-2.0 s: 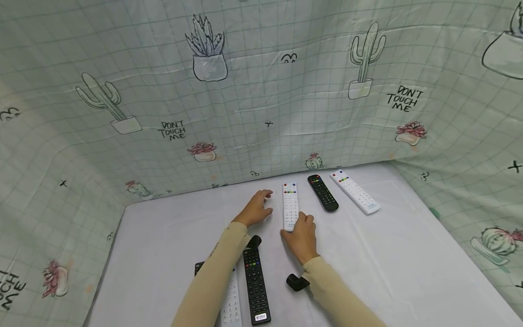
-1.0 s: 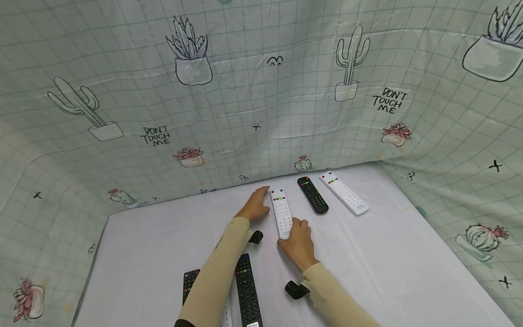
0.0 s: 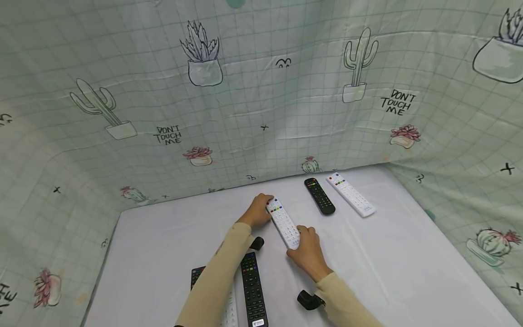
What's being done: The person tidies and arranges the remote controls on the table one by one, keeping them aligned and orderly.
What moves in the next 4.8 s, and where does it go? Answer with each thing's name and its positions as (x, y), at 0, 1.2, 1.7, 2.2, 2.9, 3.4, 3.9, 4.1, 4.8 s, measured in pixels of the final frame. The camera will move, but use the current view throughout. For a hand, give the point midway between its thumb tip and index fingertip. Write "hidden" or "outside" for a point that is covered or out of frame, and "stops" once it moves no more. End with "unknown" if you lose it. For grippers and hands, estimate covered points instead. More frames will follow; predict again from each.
white remote control: (284, 223) (281, 246) (278, 264) (279, 277) (279, 281) stops
left hand: (275, 205) (271, 223) (268, 237) (269, 246) (270, 251) (270, 251) (270, 251) (269, 248) (274, 219)
right hand: (296, 238) (291, 264) (290, 282) (291, 292) (290, 295) (291, 296) (291, 294) (293, 281) (316, 233)

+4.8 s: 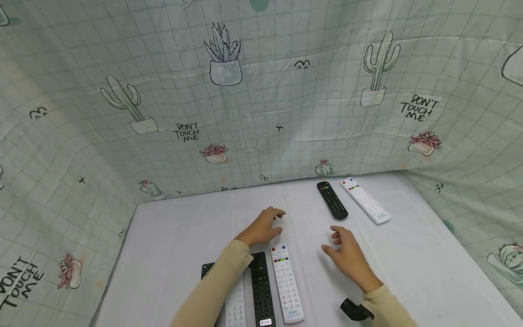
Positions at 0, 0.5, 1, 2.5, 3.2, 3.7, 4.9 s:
rounded black remote control: (332, 200) (332, 200) (332, 200) (332, 199) (330, 205) (327, 210) (318, 229)
left hand: (286, 220) (291, 210) (296, 206) (309, 199) (313, 195) (314, 197) (305, 212)
right hand: (327, 236) (340, 222) (343, 213) (340, 209) (341, 214) (341, 220) (327, 240)

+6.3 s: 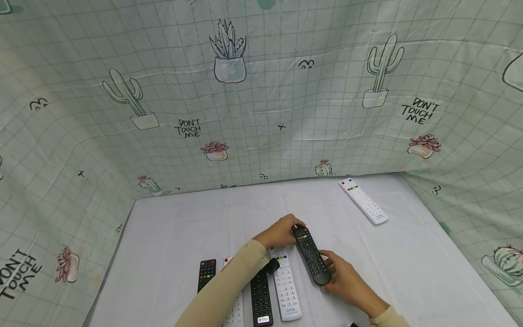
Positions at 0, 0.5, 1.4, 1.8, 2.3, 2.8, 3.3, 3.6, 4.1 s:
rounded black remote control: (311, 255) (312, 263) (312, 271) stops
left hand: (301, 233) (303, 240) (305, 245) (305, 246) (306, 242) (313, 231) (318, 222) (319, 216) (321, 211)
right hand: (322, 268) (321, 276) (321, 282) (321, 283) (326, 270) (343, 245) (357, 229) (365, 221) (375, 216)

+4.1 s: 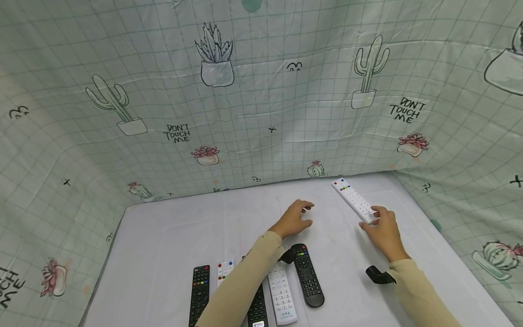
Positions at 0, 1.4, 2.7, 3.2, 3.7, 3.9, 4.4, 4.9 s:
white remote control: (355, 201) (356, 200) (347, 211) (342, 215) (338, 220) (336, 224) (333, 236) (335, 252)
left hand: (314, 212) (319, 208) (323, 204) (320, 204) (315, 206) (313, 208) (312, 216) (316, 225)
right hand: (367, 215) (370, 213) (367, 222) (364, 226) (359, 232) (356, 238) (353, 250) (354, 267)

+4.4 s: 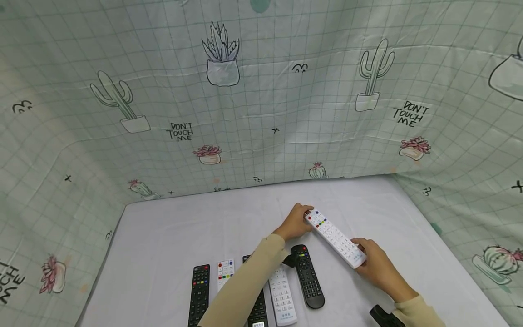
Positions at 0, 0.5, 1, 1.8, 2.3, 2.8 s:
white remote control: (335, 238) (337, 253) (338, 263) (338, 270) (337, 273) hidden
left hand: (313, 217) (318, 226) (321, 234) (323, 238) (324, 240) unknown
right hand: (354, 252) (355, 269) (354, 282) (351, 289) (349, 290) unknown

